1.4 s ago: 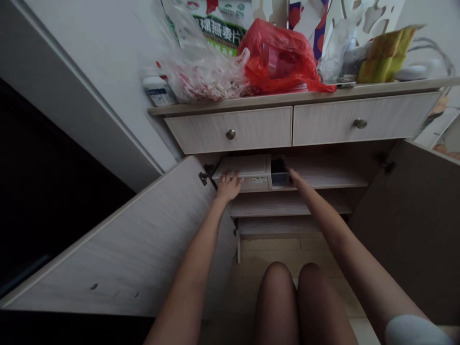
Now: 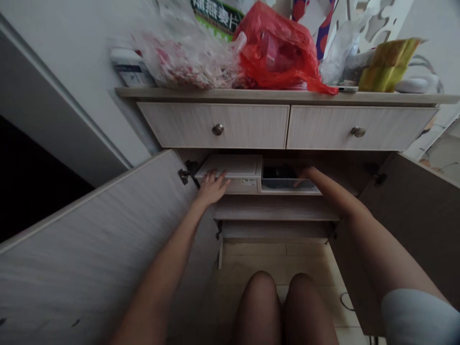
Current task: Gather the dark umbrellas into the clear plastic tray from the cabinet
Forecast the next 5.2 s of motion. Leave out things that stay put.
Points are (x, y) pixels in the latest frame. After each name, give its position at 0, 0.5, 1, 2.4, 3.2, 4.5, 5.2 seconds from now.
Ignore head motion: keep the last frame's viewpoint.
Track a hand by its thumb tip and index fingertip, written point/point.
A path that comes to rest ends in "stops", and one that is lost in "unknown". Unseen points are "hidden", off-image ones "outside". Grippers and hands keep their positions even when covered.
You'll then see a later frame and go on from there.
left-hinged light wood cabinet door: (126, 259) (126, 259) (126, 259) (176, 252) (232, 205) stops
right-hinged light wood cabinet door: (410, 240) (410, 240) (410, 240) (391, 251) (336, 207) stops
left hand: (228, 180)/(224, 172) (228, 181)/(225, 172) (228, 181)/(225, 172) (122, 322)/(123, 293) (277, 191)/(278, 190) (274, 195)/(274, 197) (240, 195)/(253, 213)
right hand: (291, 181)/(288, 173) (298, 173)/(295, 151) (323, 175)/(345, 168) (409, 284)/(387, 259) (292, 190)/(294, 190) (293, 188)/(293, 192) (332, 193)/(325, 221)

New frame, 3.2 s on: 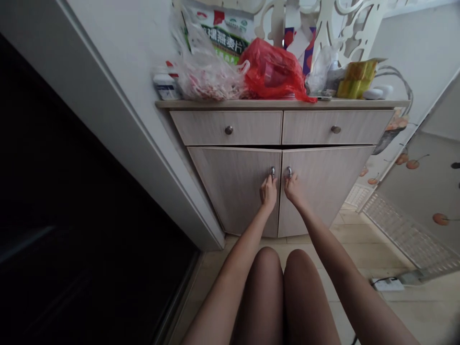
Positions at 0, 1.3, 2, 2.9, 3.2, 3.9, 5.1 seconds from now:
left-hinged light wood cabinet door: (239, 192) (237, 190) (237, 190) (238, 190) (238, 194) (218, 205) (159, 227)
right-hinged light wood cabinet door: (322, 190) (323, 189) (323, 189) (320, 189) (323, 192) (346, 206) (404, 223)
left hand: (274, 179)/(276, 179) (273, 183)/(273, 185) (245, 181)/(256, 193) (276, 174)/(276, 174) (272, 182)/(274, 183) (222, 233)/(224, 230) (193, 231)/(186, 223)
right hand: (287, 178)/(289, 179) (287, 176)/(288, 180) (315, 176)/(310, 197) (285, 170)/(286, 171) (291, 178)/(291, 179) (356, 229)/(353, 224) unknown

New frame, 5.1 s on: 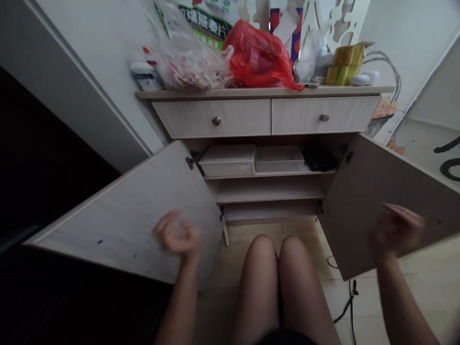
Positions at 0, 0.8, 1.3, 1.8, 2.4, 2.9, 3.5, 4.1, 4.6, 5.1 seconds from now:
clear plastic tray: (279, 159) (283, 159) (283, 215) (279, 234) (279, 230) (278, 229) (280, 233) (279, 232) (277, 231) (277, 229)
navy patterned folded umbrella: hidden hidden hidden hidden (313, 155) (308, 158) (284, 214) (275, 223) (276, 219) (276, 219)
left hand: (183, 222)/(176, 214) (268, 165)/(270, 167) (261, 236)/(264, 235) (253, 250)/(254, 244) (252, 242)/(250, 233) (251, 241)/(250, 233) (254, 241)/(251, 230) (252, 242)/(249, 230) stops

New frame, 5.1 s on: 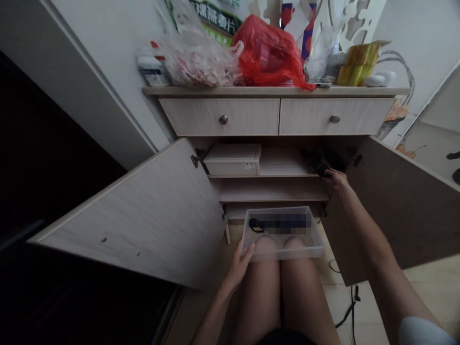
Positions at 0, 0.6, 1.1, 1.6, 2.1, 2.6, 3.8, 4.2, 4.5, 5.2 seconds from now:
white plastic drawer housing: (233, 160) (233, 160) (233, 160) (233, 160) (233, 160) (233, 160) (233, 160) (239, 159) (245, 160) (251, 163)
dark plaid folded umbrella: (318, 163) (285, 246) (281, 244) (287, 228) stops
dark blue folded umbrella: (335, 159) (335, 159) (335, 159) (332, 156) (328, 160) (300, 203) (286, 245) stops
left hand: (254, 244)/(251, 232) (256, 245)/(251, 231) (255, 246)/(252, 231) (253, 243)/(250, 232) (254, 242)/(251, 231) (255, 243)/(251, 231) (243, 171)/(240, 160) (254, 165)/(253, 159) (262, 163)/(261, 159) (229, 157)/(230, 163)
right hand: (324, 170)/(326, 168) (313, 230)/(309, 225) (302, 227)/(300, 220) (330, 169)/(331, 164) (327, 169)/(331, 165) (327, 207)/(327, 203) unknown

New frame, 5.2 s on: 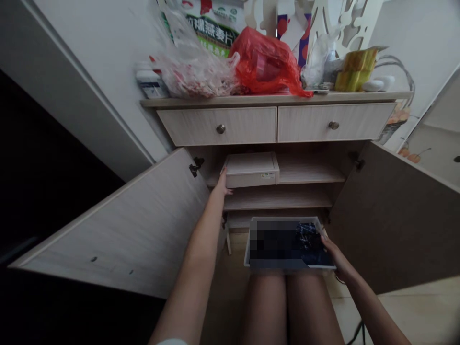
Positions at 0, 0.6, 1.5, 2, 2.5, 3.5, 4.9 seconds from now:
white plastic drawer housing: (251, 170) (235, 196) (250, 209) (274, 205) (275, 170) (275, 158) (276, 161)
clear plastic tray: (288, 243) (320, 209) (313, 211) hidden hidden hidden hidden
left hand: (229, 165)/(230, 171) (200, 202)/(206, 201) (212, 213)/(218, 210) (238, 206)/(243, 205) (246, 167)/(250, 172) (257, 164)/(257, 166) unknown
right hand: (321, 234)/(309, 231) (360, 210)/(348, 205) (329, 200)/(318, 200) (319, 189)/(293, 196) (310, 156)/(293, 161) (296, 161)/(300, 163) unknown

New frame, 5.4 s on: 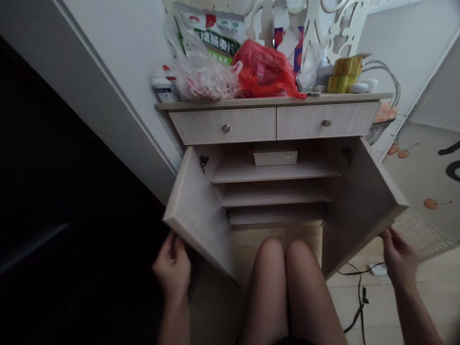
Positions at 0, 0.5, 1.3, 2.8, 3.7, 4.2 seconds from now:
left-hinged light wood cabinet door: (201, 216) (237, 189) (237, 183) stops
right-hinged light wood cabinet door: (361, 206) (324, 190) (318, 179) stops
left hand: (180, 236)/(176, 230) (264, 187)/(262, 186) (273, 167)/(273, 169) (261, 188)/(267, 180) (264, 182)/(264, 175) (272, 170)/(273, 170)
right hand: (383, 231)/(379, 226) (300, 191)/(302, 193) (282, 169)/(282, 171) (293, 199)/(285, 186) (297, 179)/(295, 171) (283, 169)/(283, 171)

